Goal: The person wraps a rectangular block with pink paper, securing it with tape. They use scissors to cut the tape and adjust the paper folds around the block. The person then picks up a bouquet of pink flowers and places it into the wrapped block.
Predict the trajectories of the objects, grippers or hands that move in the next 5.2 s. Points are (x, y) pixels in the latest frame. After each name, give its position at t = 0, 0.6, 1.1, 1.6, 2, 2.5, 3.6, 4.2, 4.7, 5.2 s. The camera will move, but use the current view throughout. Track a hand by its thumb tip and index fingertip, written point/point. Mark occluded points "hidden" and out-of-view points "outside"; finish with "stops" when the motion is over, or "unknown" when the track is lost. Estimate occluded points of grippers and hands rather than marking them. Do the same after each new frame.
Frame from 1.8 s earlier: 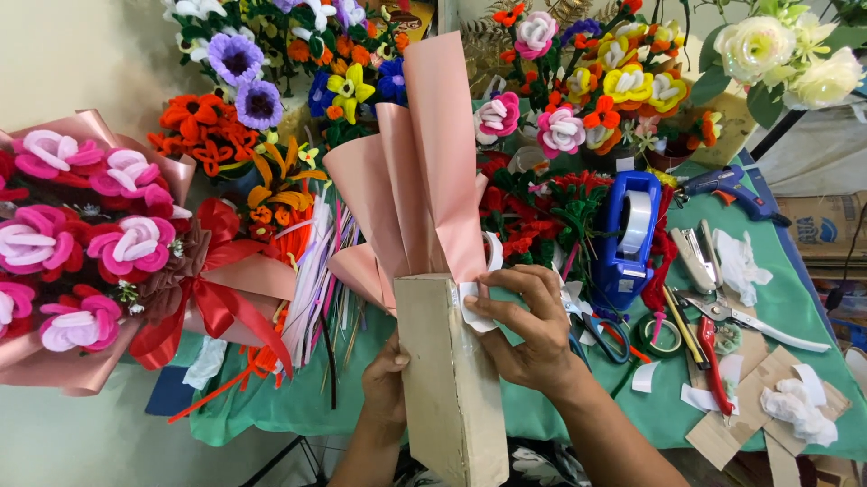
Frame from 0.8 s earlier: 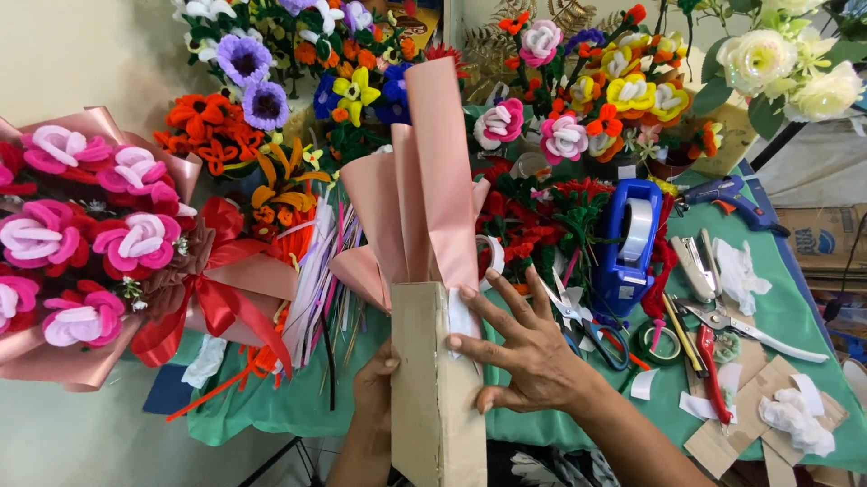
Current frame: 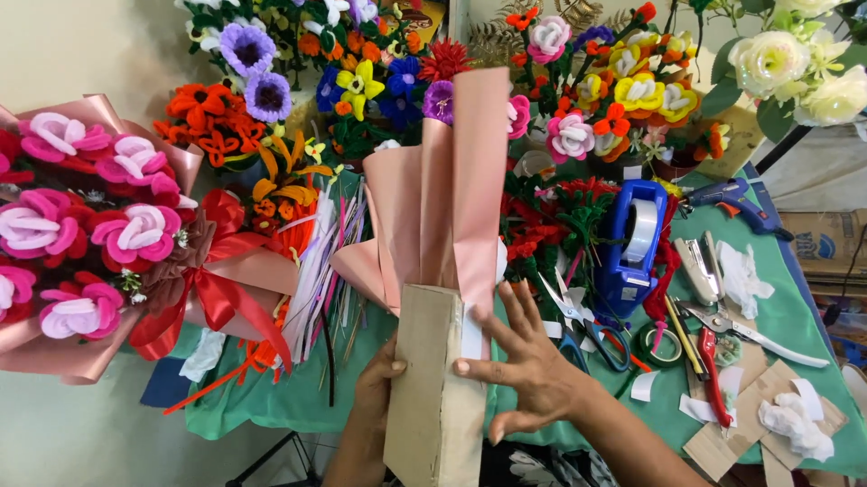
cardboard block with pink paper folds: (442, 292) (435, 288) (429, 280) (424, 272) (449, 263) (462, 269) (466, 273) (467, 271) (481, 287) (507, 293)
left hand: (405, 363)/(428, 321) (403, 358)/(420, 317) (401, 352)/(414, 306) (407, 352)/(392, 297) (436, 352)/(405, 286) (438, 372)/(399, 288) (408, 291)/(415, 279) (421, 285)/(382, 236) (337, 175)/(301, 115) (249, 201)/(250, 165)
right hand: (490, 443)/(457, 367) (489, 449)/(460, 354) (494, 408)/(471, 302) (506, 355)/(508, 264) (513, 301)/(496, 254) (519, 308)/(497, 311) (512, 347)/(519, 278) (517, 337)/(519, 275) (534, 361)/(541, 291) (570, 369)/(560, 296)

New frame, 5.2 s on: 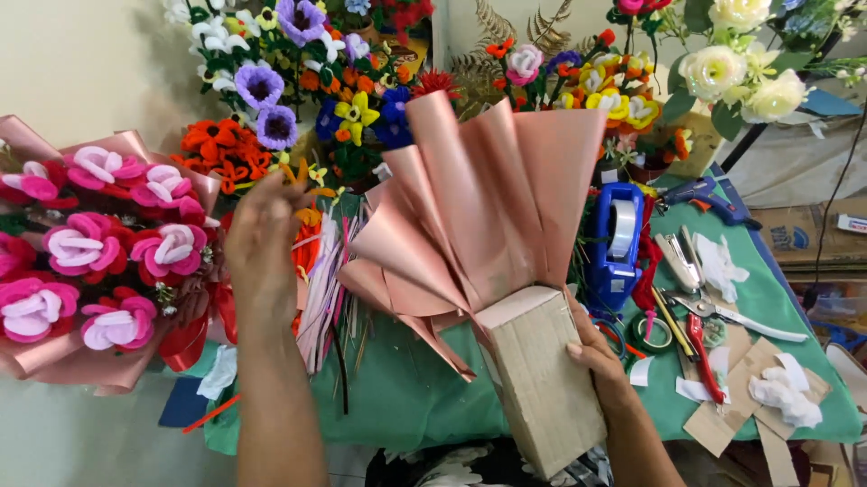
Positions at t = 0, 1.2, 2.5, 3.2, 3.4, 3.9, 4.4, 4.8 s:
cardboard block with pink paper folds: (509, 287) (474, 285) (557, 245) (560, 247) (548, 252) (496, 244) (513, 227) (546, 218)
folded pink paper sheet: (413, 295) (413, 295) (407, 239) (351, 216) (375, 230) (372, 230) (392, 291) (402, 298)
white tape backing piece: hidden (482, 331) (569, 311) (569, 314) (560, 316) (507, 298) (506, 310) (526, 308)
left hand: (281, 207)/(278, 178) (496, 330)/(459, 271) (438, 308)/(434, 262) (348, 268)/(362, 224) (385, 274)/(386, 242) (421, 266)/(417, 230) (490, 306)/(484, 284) (406, 285)/(370, 253)
right hand: (573, 349)/(558, 287) (513, 312)/(495, 333) (564, 349)/(557, 313) (567, 349)/(557, 319) (562, 351)/(558, 313) (511, 328)/(512, 283) (502, 341)/(531, 279) (517, 336)/(550, 273)

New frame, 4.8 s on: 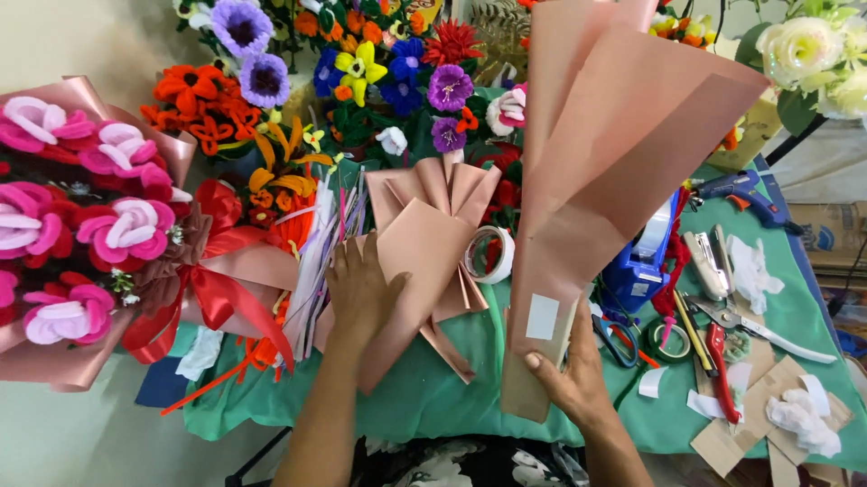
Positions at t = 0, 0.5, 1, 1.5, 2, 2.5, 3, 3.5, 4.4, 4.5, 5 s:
cardboard block with pink paper folds: (576, 216) (624, 224) (643, 209) (620, 203) (536, 171) (566, 177) (537, 187) (510, 193) (478, 241) (475, 242) (462, 245)
folded pink paper sheet: (402, 287) (413, 309) (391, 257) (423, 294) (430, 291) (436, 296) (388, 226) (414, 201) (396, 201) stops
white tape backing piece: (542, 318) (573, 345) (601, 334) (588, 325) (513, 272) (545, 282) (553, 274) (521, 270) (491, 296) (489, 297) (478, 308)
left hand: (407, 272)/(370, 234) (403, 255)/(369, 210) (351, 239)/(350, 232) (375, 281)/(363, 269) (408, 271)/(381, 245) (395, 280)/(375, 255) (343, 212)/(317, 183) (376, 212)/(371, 191) (500, 313)/(492, 297) (501, 315)/(489, 299) (491, 323)/(478, 308)
right hand: (530, 351)/(571, 278) (555, 372)/(598, 306) (585, 365)/(623, 303) (573, 354)/(605, 286) (503, 300)/(542, 230) (535, 307)/(578, 237) (559, 294)/(571, 228) (525, 299)/(541, 238) (504, 340)/(514, 275) (503, 340)/(513, 275) (494, 352)/(506, 279)

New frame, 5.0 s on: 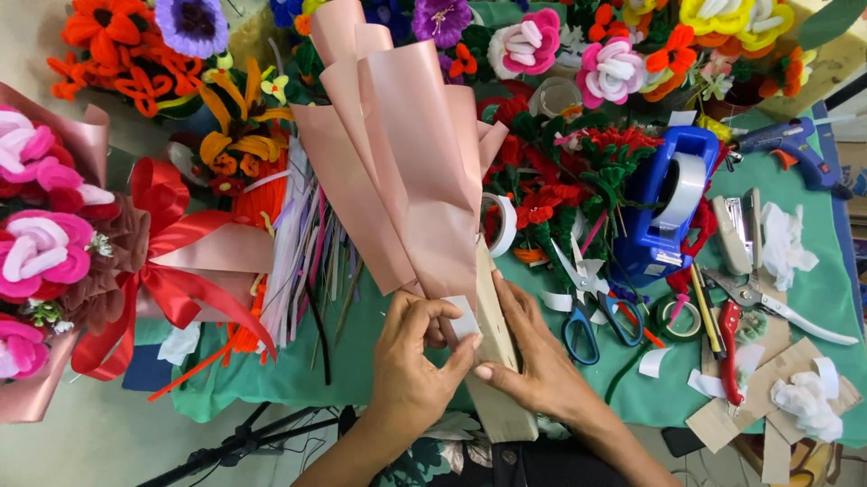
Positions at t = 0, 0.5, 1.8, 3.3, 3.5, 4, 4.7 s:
cardboard block with pink paper folds: (444, 237) (444, 235) (470, 228) (620, 202) (617, 203) (613, 205) (522, 212)
folded pink paper sheet: (349, 200) (349, 200) (349, 200) (343, 168) (320, 160) (358, 178) (372, 201)
white tape backing piece: (461, 317) (461, 319) (484, 313) (583, 316) (581, 316) (580, 315) (516, 298)
left hand: (475, 334)/(460, 317) (475, 336)/(461, 317) (500, 332)/(483, 309) (353, 254)/(371, 214) (314, 231)/(322, 199) (423, 248)/(442, 243) (513, 319)/(513, 311)
right hand: (477, 365)/(496, 270) (476, 366)/(498, 270) (497, 360)/(520, 271) (575, 360)/(636, 273) (574, 357)/(634, 273) (575, 355)/(634, 273) (525, 344)/(575, 254)

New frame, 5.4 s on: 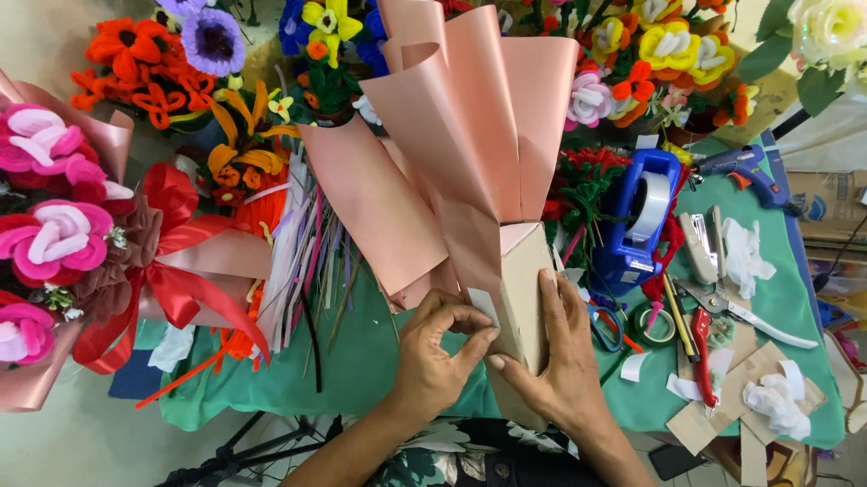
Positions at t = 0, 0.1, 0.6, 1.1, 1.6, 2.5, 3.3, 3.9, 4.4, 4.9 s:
cardboard block with pink paper folds: (488, 227) (486, 229) (479, 229) (477, 230) (479, 228) (470, 238) stops
right hand: (496, 358)/(545, 273) (494, 358)/(543, 273) (491, 357)/(539, 273) (489, 357)/(538, 273) (490, 355)/(539, 273) (487, 354)/(522, 274) stops

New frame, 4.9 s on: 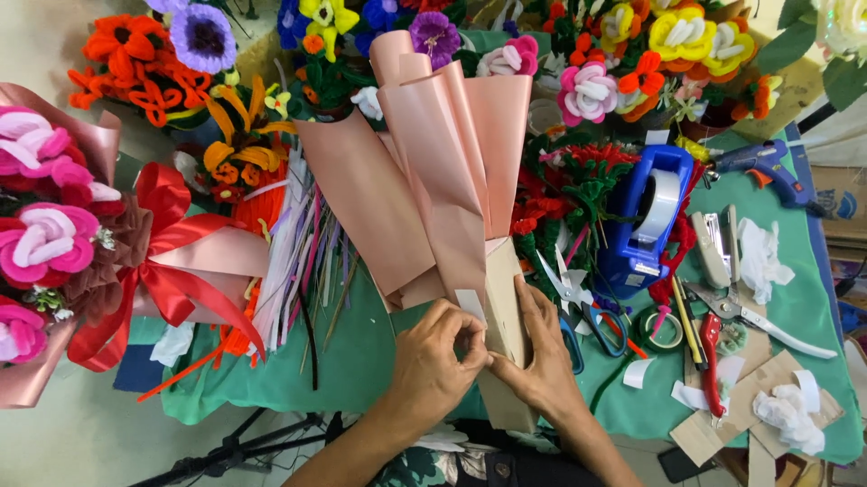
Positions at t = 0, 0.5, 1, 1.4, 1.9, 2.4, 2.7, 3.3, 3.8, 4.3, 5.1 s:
cardboard block with pink paper folds: (466, 241) (470, 239) (472, 240) (483, 246) (479, 251) (493, 237) (430, 237) (356, 233) (357, 228) (367, 223) (354, 222)
white tape backing piece: (469, 304) (478, 308) (479, 309) (436, 297) (755, 322) hidden hidden hidden hidden hidden hidden
white paper scraps: (572, 287) (572, 287) (572, 287) (572, 287) (572, 287) (572, 287) (572, 287) (570, 285) (576, 280) (649, 263) hidden
left hand: (477, 330)/(476, 337) (464, 329)/(467, 328) (500, 337)/(478, 324) (430, 303)/(427, 307) (720, 341)/(718, 338) (508, 298)/(507, 282) (457, 364)/(433, 290) (396, 372)/(384, 310) (395, 367)/(383, 302) (393, 362)/(372, 292) (384, 353)/(373, 292)
right hand: (487, 355)/(519, 277) (494, 355)/(522, 276) (494, 354)/(523, 278) (504, 354)/(528, 282) (508, 348)/(528, 279) (514, 352)/(529, 277) (473, 357)/(490, 274) (545, 317)/(547, 312) (573, 285)/(578, 283) (668, 268)/(661, 270) (812, 344)/(818, 329)

